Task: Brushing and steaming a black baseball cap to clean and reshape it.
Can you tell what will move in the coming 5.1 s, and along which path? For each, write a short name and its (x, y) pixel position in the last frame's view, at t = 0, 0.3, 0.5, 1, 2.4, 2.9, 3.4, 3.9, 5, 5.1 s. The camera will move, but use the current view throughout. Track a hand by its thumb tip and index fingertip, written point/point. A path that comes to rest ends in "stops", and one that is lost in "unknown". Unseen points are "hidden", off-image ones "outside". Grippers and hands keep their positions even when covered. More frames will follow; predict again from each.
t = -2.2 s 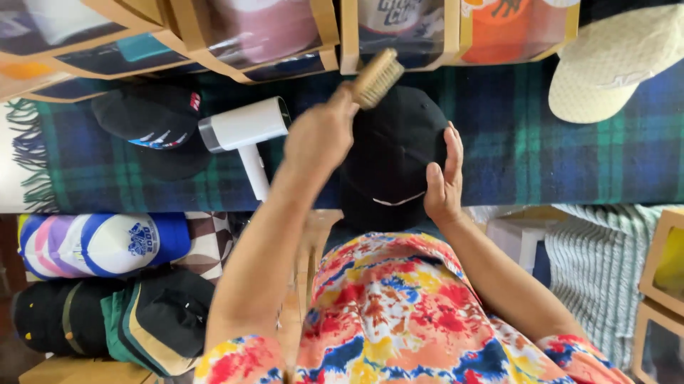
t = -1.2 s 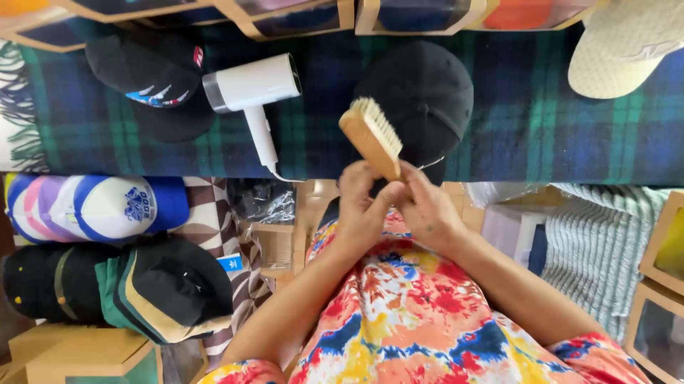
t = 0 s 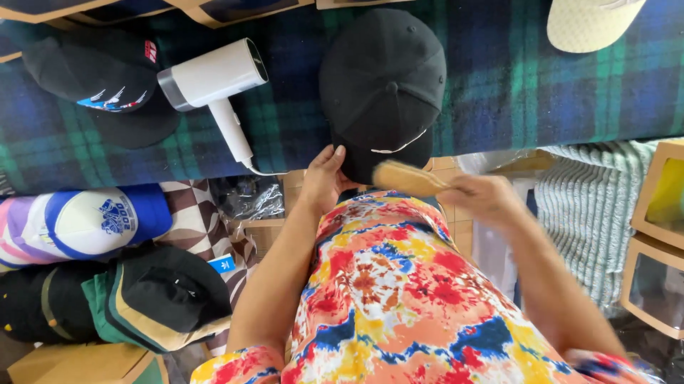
wooden bristle brush: (417, 181) (452, 148) (404, 170) (399, 172) (494, 66) stops
white handheld steamer (hair dryer shape): (216, 86) (216, 86) (216, 86) (216, 86) (221, 87) (283, 29) outside outside outside outside
left hand: (344, 146)/(348, 151) (335, 146)/(338, 152) (339, 148)/(342, 150) (337, 150)/(340, 150) (246, 114)/(225, 115) (295, 81)/(248, 81) (404, 48)/(402, 6) (364, 55)/(349, 7) outside outside
right hand: (442, 194)/(446, 191) (476, 162)/(483, 157) (433, 181)/(441, 176) (425, 184)/(437, 181) (447, 104)/(461, 83) (386, 125)/(427, 74) (389, 132)/(427, 83) stops

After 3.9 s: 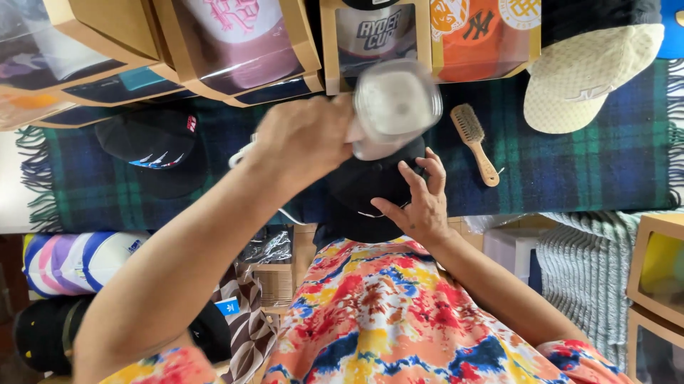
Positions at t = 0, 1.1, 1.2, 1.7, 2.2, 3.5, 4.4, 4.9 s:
white handheld steamer (hair dryer shape): (391, 111) (411, 61) (381, 58) (431, 71) (352, 145) (281, 158) (360, 109) (442, 102)
left hand: (348, 149)/(338, 116) (371, 82)/(367, 66) (346, 83)/(343, 68) (391, 99)/(382, 83) (325, 190)/(304, 167) (288, 174)/(284, 180) (334, 153)/(316, 142) (387, 133)/(379, 114)
right hand: (373, 200)/(402, 163) (376, 201)/(400, 167) (376, 201)/(402, 166) (378, 200)/(403, 163) (392, 162)/(407, 163) (388, 144)/(396, 112) (373, 172)/(422, 129) (373, 178)/(443, 134)

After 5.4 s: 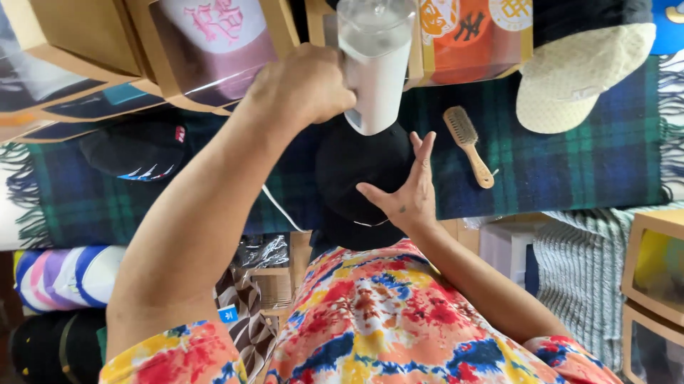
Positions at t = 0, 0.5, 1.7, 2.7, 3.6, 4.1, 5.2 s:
white handheld steamer (hair dryer shape): (374, 64) (420, 87) (400, 87) (273, 156) (428, 171) (432, 150) (429, 71)
left hand: (343, 98)/(336, 83) (373, 118)/(366, 102) (355, 117)/(348, 105) (281, 176)/(277, 179) (442, 244)/(420, 203) (364, 196)/(344, 168) (354, 169)/(346, 147)
right hand: (362, 186)/(434, 135) (364, 188)/(438, 135) (366, 187)/(431, 135) (377, 161)/(403, 119) (429, 242)/(448, 214) (449, 192)/(451, 170) (449, 92)/(448, 87)

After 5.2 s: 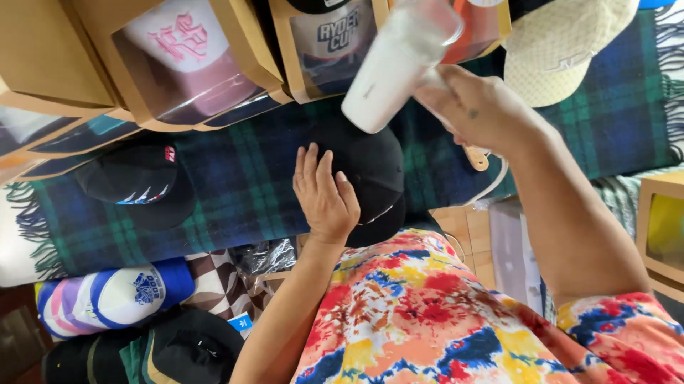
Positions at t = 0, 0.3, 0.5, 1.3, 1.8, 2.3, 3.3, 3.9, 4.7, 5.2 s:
white handheld steamer (hair dryer shape): (404, 66) (462, 136) (443, 104) (441, 116) (426, 78) (447, 175) (425, 228) (432, 243) (421, 236) (320, 253)
left hand: (339, 174)/(329, 153) (340, 174)/(332, 152) (340, 175)/(332, 152) (342, 174)/(335, 152) (340, 175)/(333, 153) (341, 166)/(330, 142) (333, 213)/(331, 207) (329, 210)/(327, 208) (374, 286)/(360, 238) (320, 289)/(312, 256)
right hand: (424, 87)/(427, 79) (471, 165)/(472, 171) (450, 143)/(469, 147) (451, 133)/(447, 136) (439, 105)/(455, 114) (437, 216)/(461, 213) (412, 252)/(432, 247) (416, 250)/(415, 242) (374, 281)/(385, 268) (373, 169)/(364, 149)

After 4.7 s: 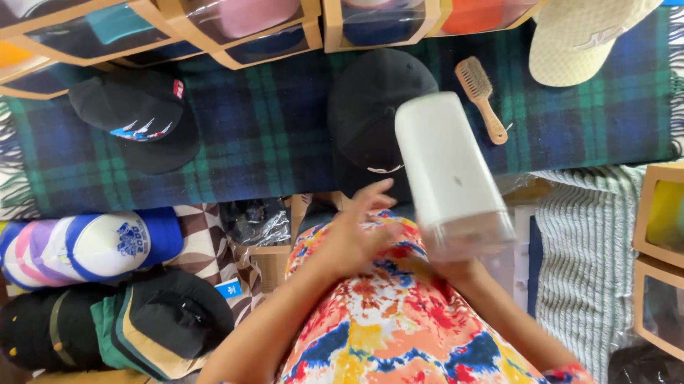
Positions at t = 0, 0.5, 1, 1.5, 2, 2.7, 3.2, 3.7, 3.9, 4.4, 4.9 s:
white handheld steamer (hair dryer shape): (453, 178) (340, 196) (343, 201) (352, 204) (350, 211) (382, 185) (458, 189) (478, 196) (443, 197) (372, 199) (453, 188)
left hand: (398, 231)/(386, 182) (338, 234)/(331, 201) (344, 245)/(324, 212) (342, 217)/(329, 221) (356, 262)/(324, 228) (400, 216)/(386, 193) (350, 178)/(317, 159) (337, 173)/(340, 171) (342, 169)/(344, 166) (324, 161)/(343, 163) (335, 166)/(340, 161)
right hand: (397, 227)/(412, 211) (411, 103)/(404, 80) (406, 100)/(399, 80) (409, 100)/(401, 80) (409, 100)/(400, 82) (415, 230)/(418, 187) (426, 214)/(436, 183) (466, 219)/(480, 199) (442, 221)/(451, 198) (398, 226)/(399, 201) (471, 212)/(479, 192)

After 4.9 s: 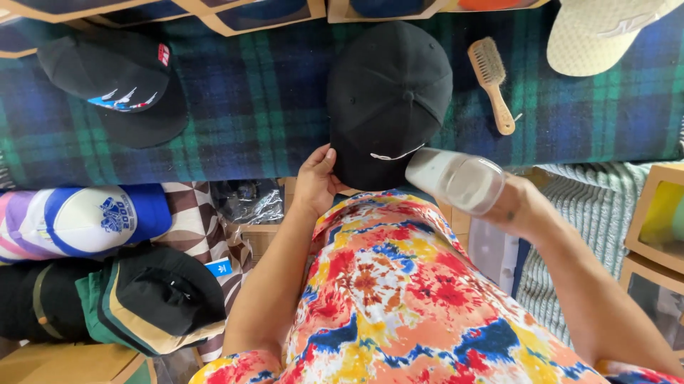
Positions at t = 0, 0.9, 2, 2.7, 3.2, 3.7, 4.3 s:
wooden bristle brush: (492, 83) (492, 83) (491, 77) (408, 89) (453, 77) (464, 98) (487, 64)
white handheld steamer (hair dryer shape): (455, 181) (455, 178) (250, 102) (277, 58) stops
left hand: (334, 151)/(339, 146) (340, 153)/(342, 152) (257, 140)/(243, 135) (403, 154)/(352, 107) (416, 150)/(382, 107) (420, 148)/(387, 104) (420, 155)/(389, 111)
right hand: (471, 207)/(481, 186) (470, 205)/(486, 191) (476, 113)/(496, 93) (434, 130)/(426, 113) (457, 130)/(465, 103) (463, 127)/(469, 109) (486, 113)/(495, 85)

